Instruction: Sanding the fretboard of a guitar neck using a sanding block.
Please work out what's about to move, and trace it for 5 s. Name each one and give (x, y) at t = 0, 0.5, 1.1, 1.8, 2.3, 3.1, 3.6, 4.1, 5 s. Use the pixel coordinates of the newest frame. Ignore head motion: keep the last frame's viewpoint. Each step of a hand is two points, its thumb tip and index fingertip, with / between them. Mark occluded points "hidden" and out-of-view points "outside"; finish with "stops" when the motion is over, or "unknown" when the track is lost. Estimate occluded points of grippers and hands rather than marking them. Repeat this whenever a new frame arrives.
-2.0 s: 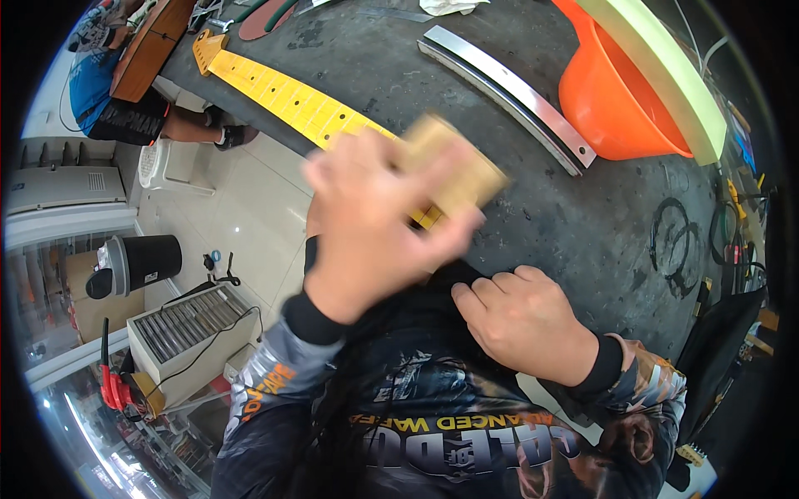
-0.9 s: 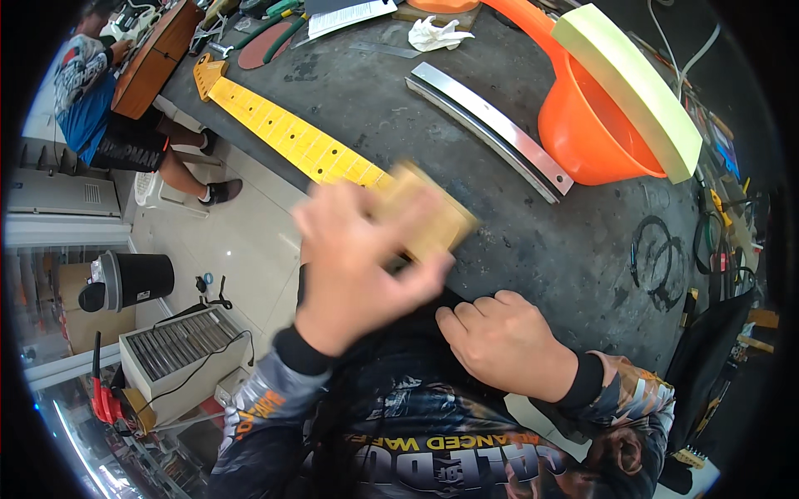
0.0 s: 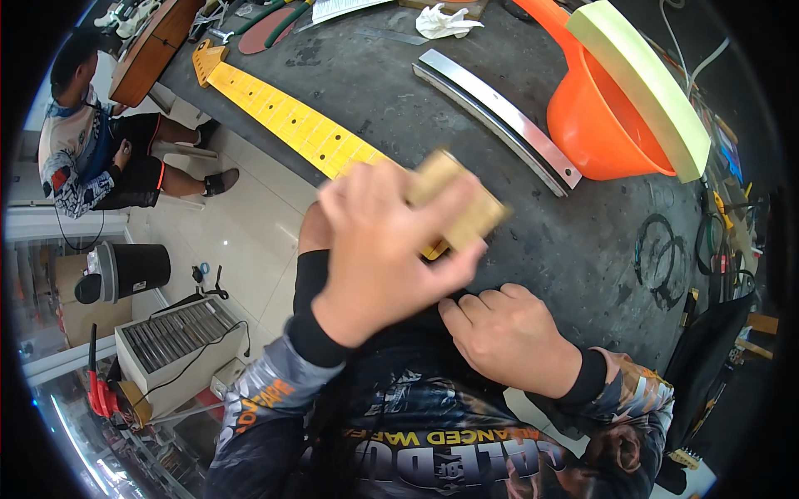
wooden sanding block with dark sandpaper: (454, 201) (381, 145) (387, 153) (472, 215) (434, 182) (356, 145) (439, 184) (442, 195) (446, 227)
left hand: (440, 227)/(442, 166) (416, 191)/(409, 132) (410, 198)/(402, 139) (456, 249)/(465, 187) (426, 216)/(425, 156) (396, 190)/(392, 129) (429, 224)/(438, 162) (424, 221)/(425, 158) (423, 248)/(428, 187)

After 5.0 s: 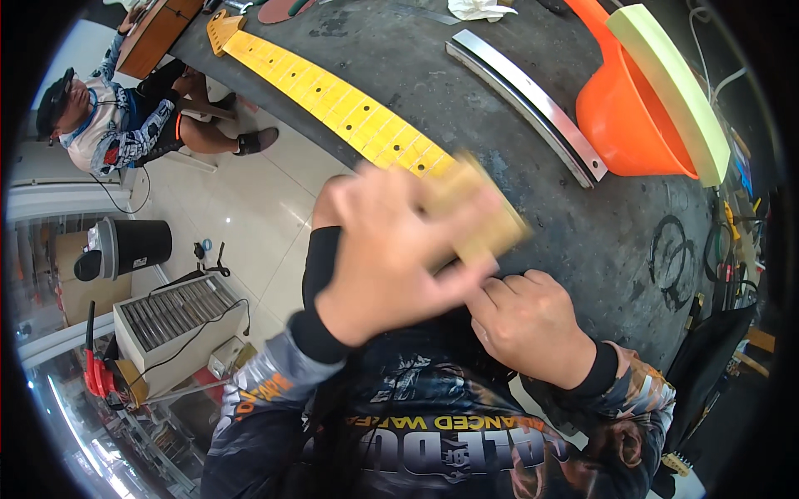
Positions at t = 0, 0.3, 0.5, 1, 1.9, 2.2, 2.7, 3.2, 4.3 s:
wooden sanding block with dark sandpaper: (474, 211) (468, 207) (365, 126) (398, 163) (283, 123) (310, 128) (334, 135) (365, 165) (376, 173)
left hand: (448, 231)/(459, 168) (446, 224)/(456, 161) (402, 182)/(396, 116) (409, 213)/(412, 150) (223, 152)/(304, 113) (239, 158)/(326, 119) (258, 164)/(331, 130) (295, 183)/(361, 153) (315, 200)/(371, 151)

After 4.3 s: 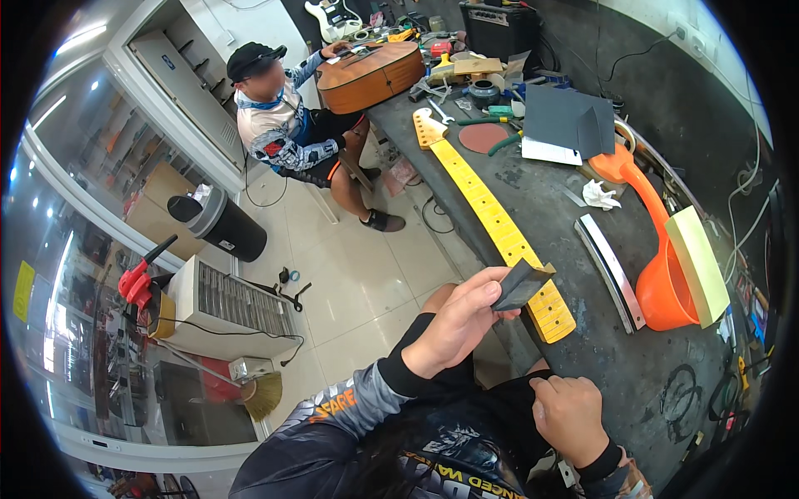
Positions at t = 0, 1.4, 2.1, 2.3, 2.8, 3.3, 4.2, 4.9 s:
wooden sanding block with dark sandpaper: (523, 284) (520, 280) (520, 278) (517, 277) (517, 275) (512, 274) (516, 253) (524, 242)
pale yellow sponge: (698, 266) (698, 266) (698, 266) (698, 266) (698, 266) (698, 266) (704, 232) (570, 284)
left hand: (491, 284)/(521, 272) (488, 277)/(518, 272) (487, 276)/(517, 273) (482, 271)/(516, 269) (477, 266)/(515, 270) (470, 264)/(510, 267) (475, 240)/(525, 251) (484, 234)/(531, 243)
right hand: (539, 402)/(536, 387) (552, 382)/(562, 335) (553, 382)/(563, 335) (553, 382)/(562, 336) (552, 382)/(562, 335) (549, 384)/(559, 336) (696, 250)/(720, 205) (566, 330)/(565, 267)

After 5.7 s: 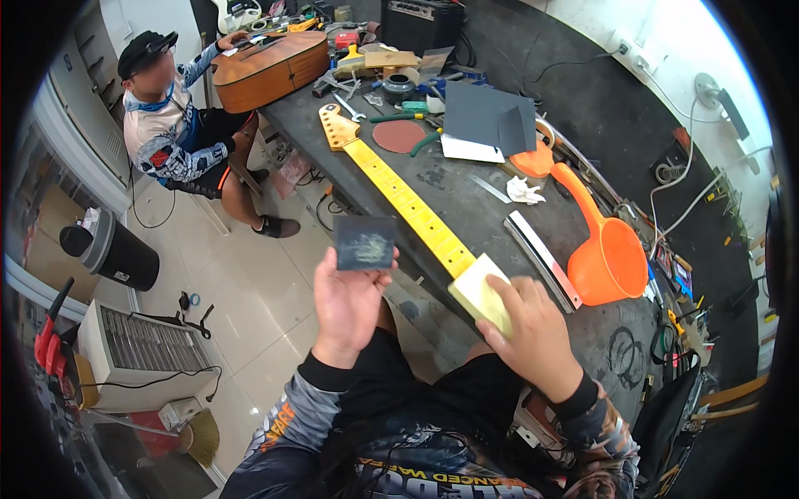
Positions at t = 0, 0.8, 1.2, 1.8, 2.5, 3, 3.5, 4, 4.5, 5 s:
wooden sanding block with dark sandpaper: (365, 243) (354, 272) (378, 286) (380, 283) (328, 287) (377, 278) (393, 287) (420, 289) (431, 296) (421, 301)
pale yellow sponge: (487, 294) (380, 167) (461, 253) (538, 330) (382, 191) (595, 350) (629, 248) (627, 238) (617, 228) (614, 225)
left hand: (322, 247)/(371, 234) (316, 278)/(359, 266) (340, 287)/(383, 279) (340, 286)/(386, 278) (294, 293)/(335, 279) (337, 277)/(384, 268) (345, 289)/(401, 281) (376, 289)/(428, 282) (392, 297)/(440, 290) (380, 298)/(431, 292)
right hand: (482, 324)/(492, 278) (381, 187)/(389, 164) (461, 283)/(462, 240) (534, 360)/(539, 314) (390, 221)/(386, 187) (597, 373)/(604, 323) (635, 264)/(643, 229) (636, 253)/(643, 221) (629, 246)/(635, 215) (623, 244)/(631, 212)

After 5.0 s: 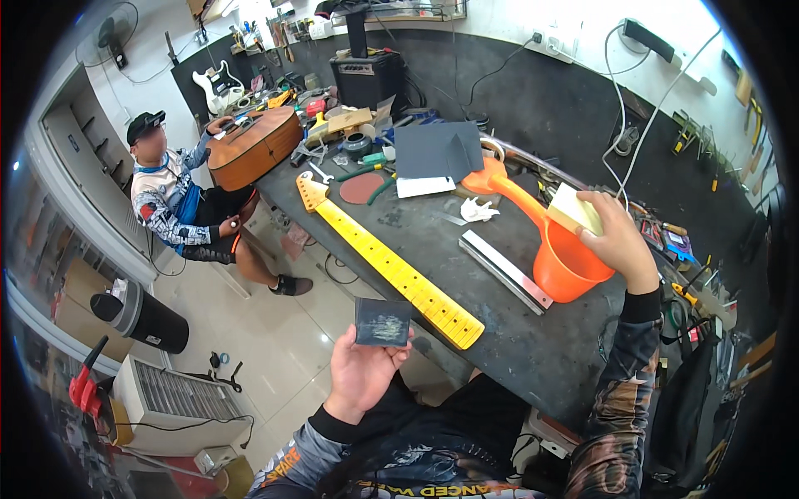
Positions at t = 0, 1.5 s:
wooden sanding block with dark sandpaper: (382, 323) (365, 319)
pale yellow sponge: (576, 213) (536, 251)
right hand: (584, 229)/(585, 195) (371, 372)/(342, 327)

